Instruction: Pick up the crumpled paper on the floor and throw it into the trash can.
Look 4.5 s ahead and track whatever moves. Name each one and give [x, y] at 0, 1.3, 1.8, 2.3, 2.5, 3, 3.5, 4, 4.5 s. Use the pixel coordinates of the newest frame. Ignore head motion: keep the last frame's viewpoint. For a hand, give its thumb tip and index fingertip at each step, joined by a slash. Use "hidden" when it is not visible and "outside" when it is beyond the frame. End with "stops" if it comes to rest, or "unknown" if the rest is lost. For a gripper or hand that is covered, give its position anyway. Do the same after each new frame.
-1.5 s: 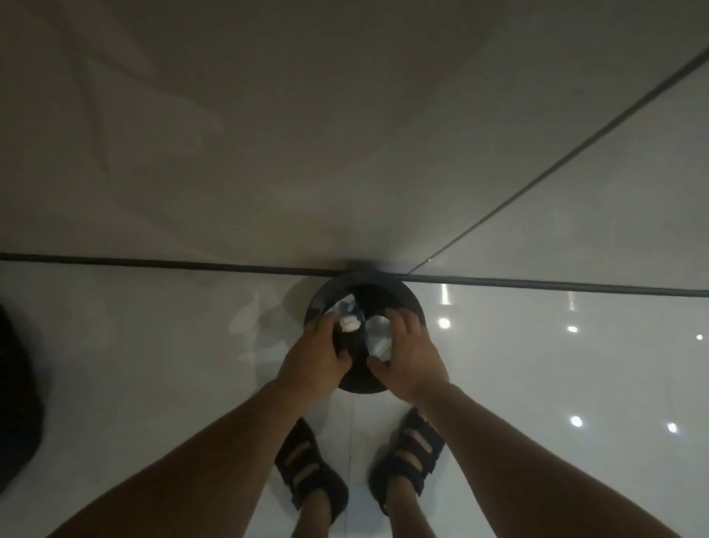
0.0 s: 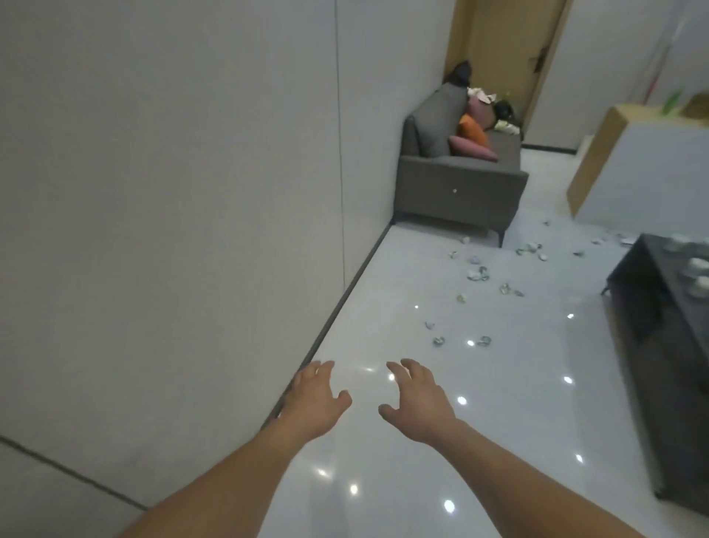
crumpled blue and white paper cup: [484, 341] [484, 341] [484, 341] [484, 341] [484, 341] [469, 334] [427, 326] [413, 330] [407, 268]
crumpled lilac paper ball: [429, 325] [429, 325] [429, 325] [429, 325] [429, 325] [429, 325] [429, 325] [433, 324] [420, 257]
left hand: [346, 388]/[328, 358] [497, 234]/[484, 225] [482, 240]/[468, 238] [465, 294]/[455, 293] [466, 318]/[457, 317] [464, 327]/[455, 328] [429, 323]/[422, 325] [415, 329]/[408, 329] [412, 267]/[400, 267]
right hand: [380, 403]/[391, 359] [530, 254]/[532, 238] [509, 253]/[507, 242] [486, 305]/[482, 297] [486, 331]/[480, 323] [470, 337]/[465, 330] [440, 324]/[430, 313] [433, 323]/[428, 321] [421, 258]/[412, 254]

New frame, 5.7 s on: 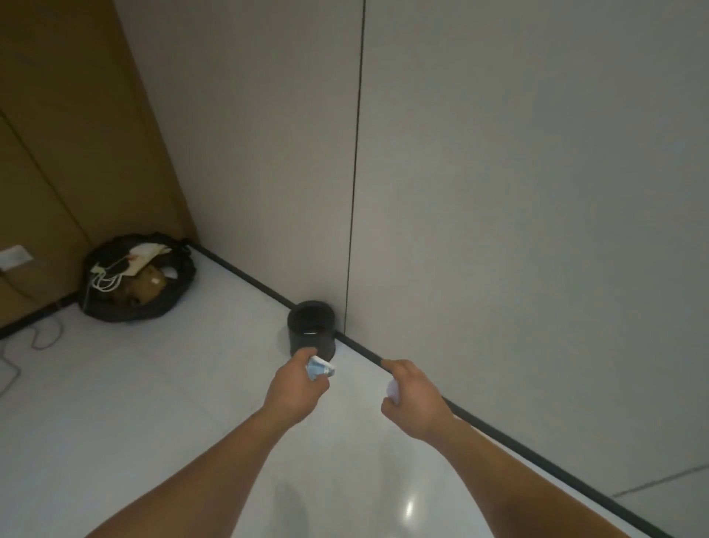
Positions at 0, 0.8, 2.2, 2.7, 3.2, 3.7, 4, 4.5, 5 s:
crumpled blue and white paper cup: [319, 367] [259, 255] hidden hidden hidden hidden hidden hidden hidden
crumpled lilac paper ball: [393, 390] [303, 264] hidden hidden hidden hidden hidden hidden hidden
left hand: [323, 375]/[312, 349] [263, 259]/[255, 247] [302, 311]/[304, 305] [312, 272]/[318, 265] [332, 255]/[349, 247] [406, 348]/[437, 339] [461, 434]/[501, 432] outside outside
right hand: [387, 396]/[383, 360] [298, 266]/[299, 250] [313, 321]/[326, 313] [318, 289]/[337, 283] [334, 279]/[363, 274] [398, 395]/[444, 406] [443, 496]/[499, 531] outside outside

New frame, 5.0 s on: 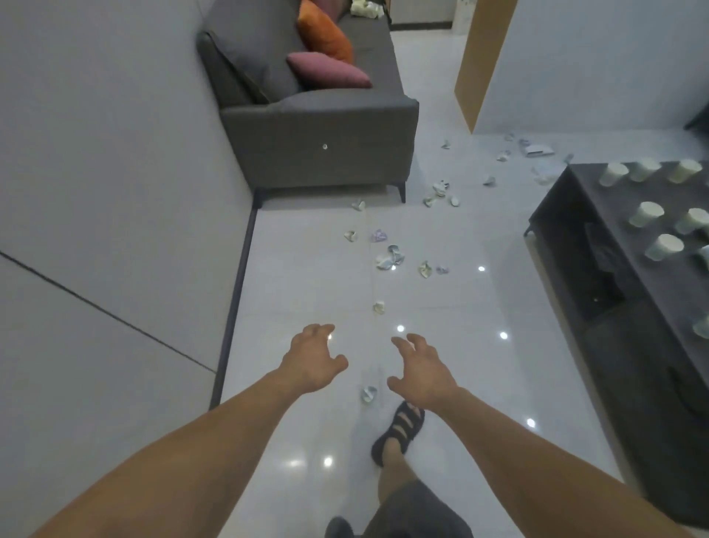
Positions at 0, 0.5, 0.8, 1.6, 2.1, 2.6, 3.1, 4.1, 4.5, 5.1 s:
crumpled white and blue paper cup: [369, 394] [369, 394] [369, 394] [377, 344] [371, 310] [354, 301] [353, 315] [287, 207] [273, 303] outside
crumpled green and white paper ball: [379, 307] [379, 307] [379, 307] [379, 307] [379, 307] [379, 307] [377, 304] [313, 180] [281, 251] outside
left hand: [344, 355]/[329, 324] [359, 339]/[352, 328] [358, 365]/[354, 355] [380, 334]/[377, 332] [370, 300]/[369, 296] [352, 293]/[353, 289] [351, 307]/[350, 303] [286, 201]/[275, 196] [268, 301]/[244, 302] outside
right hand: [389, 377]/[394, 335] [384, 368]/[389, 348] [367, 391]/[373, 372] [372, 345]/[378, 332] [387, 312]/[394, 292] [378, 301]/[381, 288] [376, 306]/[376, 299] [311, 185]/[297, 174] [292, 259]/[257, 252] outside

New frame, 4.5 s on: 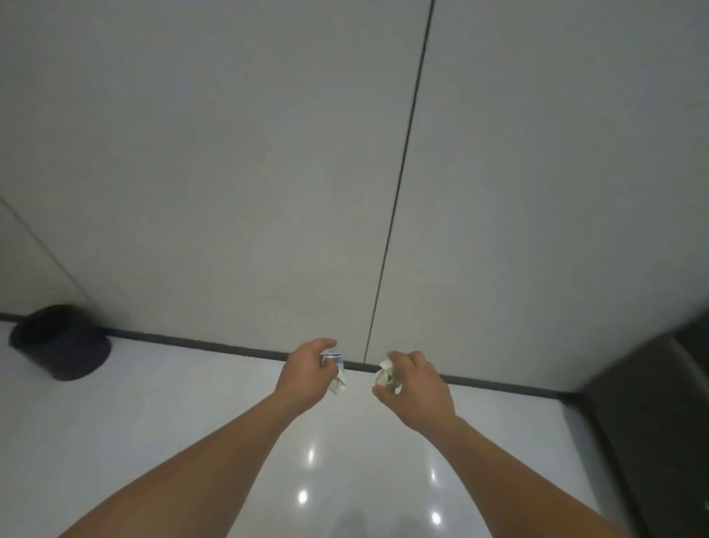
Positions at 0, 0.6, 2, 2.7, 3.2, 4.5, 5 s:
crumpled white and blue paper cup: [335, 368] outside outside [12, 313] hidden hidden hidden
crumpled green and white paper ball: [388, 375] [64, 366] outside [35, 310] hidden hidden hidden
left hand: [331, 361]/[334, 342] outside outside [7, 308]/[14, 306] [2, 324]/[5, 325] outside [7, 456]/[77, 428]
right hand: [376, 384]/[387, 353] [42, 382]/[62, 345] outside [28, 313]/[39, 306] [33, 323]/[49, 312] outside outside/[19, 524]

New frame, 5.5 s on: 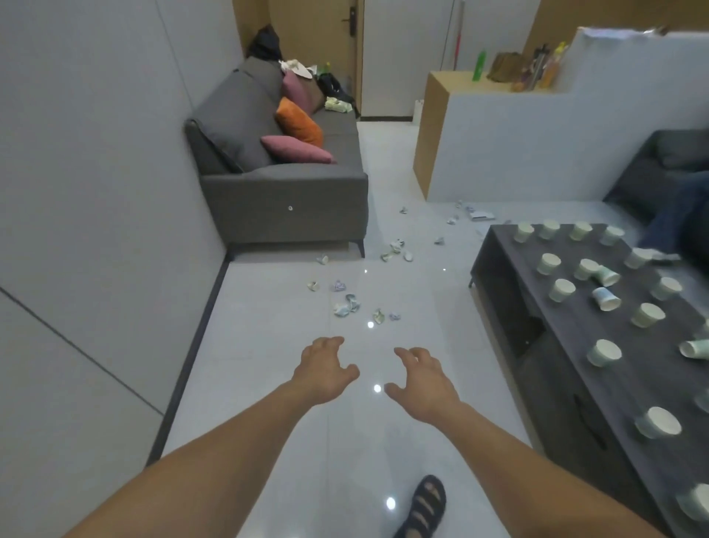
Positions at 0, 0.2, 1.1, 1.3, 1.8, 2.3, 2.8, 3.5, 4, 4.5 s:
small crumpled purple paper ball: [394, 316] [394, 316] [394, 316] [394, 316] [394, 316] [391, 317] [378, 301] [362, 323] [341, 265] [315, 220]
crumpled green and white paper cup: [379, 316] [379, 316] [379, 316] [379, 316] [379, 316] [379, 316] [379, 316] [380, 322] [357, 269] [329, 220]
left hand: [354, 364]/[339, 336] [384, 310]/[366, 291] [386, 217]/[375, 215] [377, 223]/[365, 225] [379, 268]/[369, 272] [384, 317]/[377, 320] [382, 303]/[374, 299] [363, 324]/[359, 321] [342, 266]/[337, 263] [320, 224]/[308, 221]
right hand: [385, 382]/[398, 346] [408, 325]/[416, 297] [401, 226]/[403, 216] [392, 231]/[393, 224] [397, 278]/[393, 274] [395, 317]/[390, 314] [375, 303]/[374, 301] [383, 320]/[377, 320] [359, 267]/[351, 265] [333, 215]/[318, 217]

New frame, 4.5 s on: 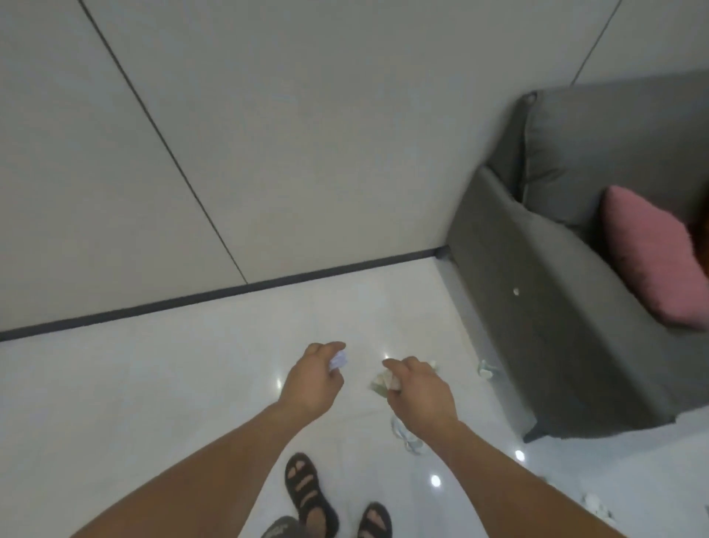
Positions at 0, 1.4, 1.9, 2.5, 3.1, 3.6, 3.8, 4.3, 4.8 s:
small crumpled purple paper ball: [338, 361] outside outside outside outside outside hidden hidden hidden
crumpled green and white paper cup: [385, 382] outside outside outside outside outside hidden hidden hidden
left hand: [332, 372]/[342, 346] outside outside outside outside outside outside outside outside
right hand: [393, 387]/[384, 358] outside outside outside outside outside outside outside outside

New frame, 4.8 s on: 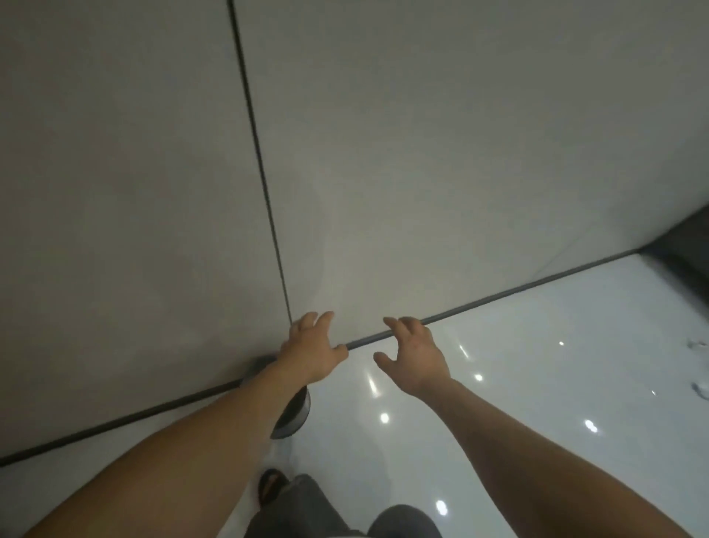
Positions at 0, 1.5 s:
left hand: [345, 343]/[328, 306] outside
right hand: [376, 350]/[388, 315] outside

